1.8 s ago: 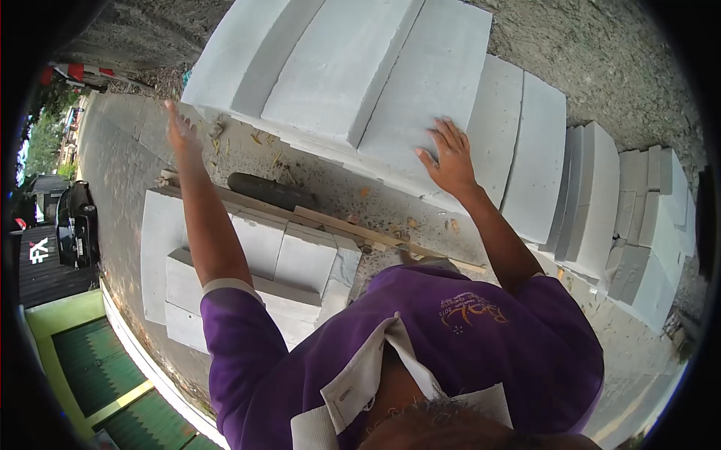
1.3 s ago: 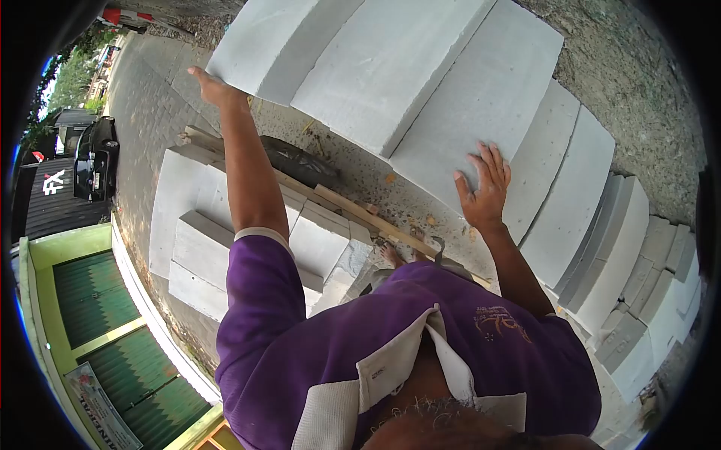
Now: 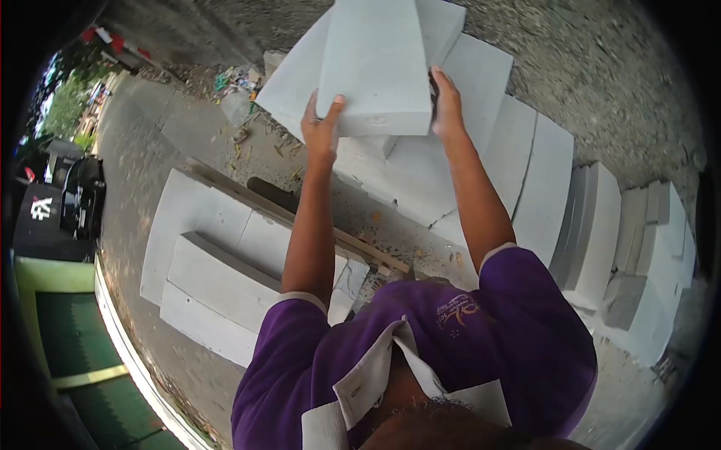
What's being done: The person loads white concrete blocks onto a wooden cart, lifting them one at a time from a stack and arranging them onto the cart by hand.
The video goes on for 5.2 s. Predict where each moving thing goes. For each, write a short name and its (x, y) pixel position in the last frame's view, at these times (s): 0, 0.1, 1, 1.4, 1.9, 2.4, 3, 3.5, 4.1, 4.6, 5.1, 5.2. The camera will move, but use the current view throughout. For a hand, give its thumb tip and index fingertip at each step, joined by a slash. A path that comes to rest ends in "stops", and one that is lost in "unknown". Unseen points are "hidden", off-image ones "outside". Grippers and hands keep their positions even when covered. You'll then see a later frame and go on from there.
white concrete block: (375, 62) (380, 59) (352, 152) (342, 159) (359, 142) (373, 137) (361, 169) (299, 221) (270, 233) (257, 238) (256, 248) (256, 250)
left hand: (341, 97)/(324, 90) (344, 99)/(325, 90) (274, 247)/(270, 225) (274, 258)/(289, 233) (290, 254)/(288, 236) (288, 263)/(312, 236) (307, 276)/(316, 260) (309, 314)/(311, 292) (329, 291)/(335, 271) (323, 272)/(332, 253) unknown
right hand: (430, 71)/(424, 69) (424, 70)/(425, 69) (370, 238)/(396, 210) (388, 185)/(422, 151) (376, 7)/outside outside (314, 20)/(352, 6) (200, 135)/(218, 106) (184, 206)/(191, 188) (187, 221)/(191, 208) unknown

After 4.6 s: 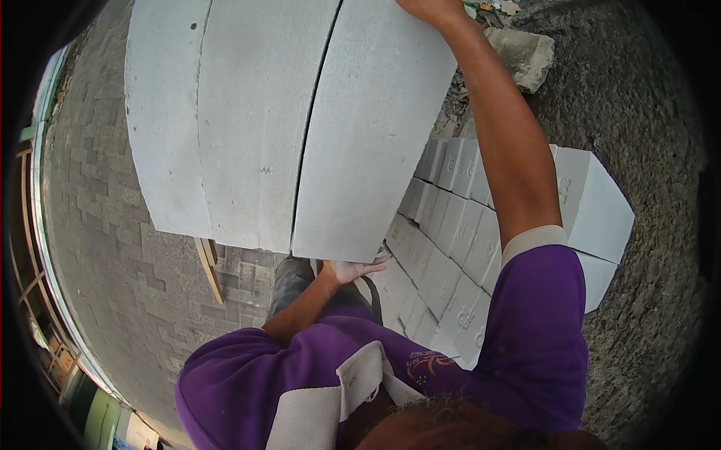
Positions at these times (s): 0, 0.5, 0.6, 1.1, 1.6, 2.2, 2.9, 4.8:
white concrete block: (372, 124) (314, 112) (305, 111) (285, 92) (281, 84) (306, 98) (380, 109) (359, 173)

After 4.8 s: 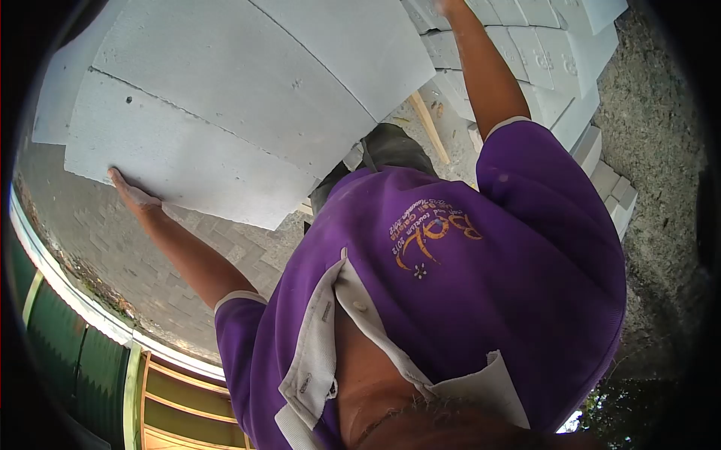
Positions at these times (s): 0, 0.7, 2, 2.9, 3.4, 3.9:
white concrete block: (355, 39) (337, 51) outside outside outside outside
left hand: (110, 169)/(118, 162) (106, 169)/(116, 164) (114, 169)/(132, 158) (85, 173)/(103, 154) (79, 231)/(96, 187) (93, 190)/(115, 148)
right hand: outside (404, 26)/(390, 37) unknown

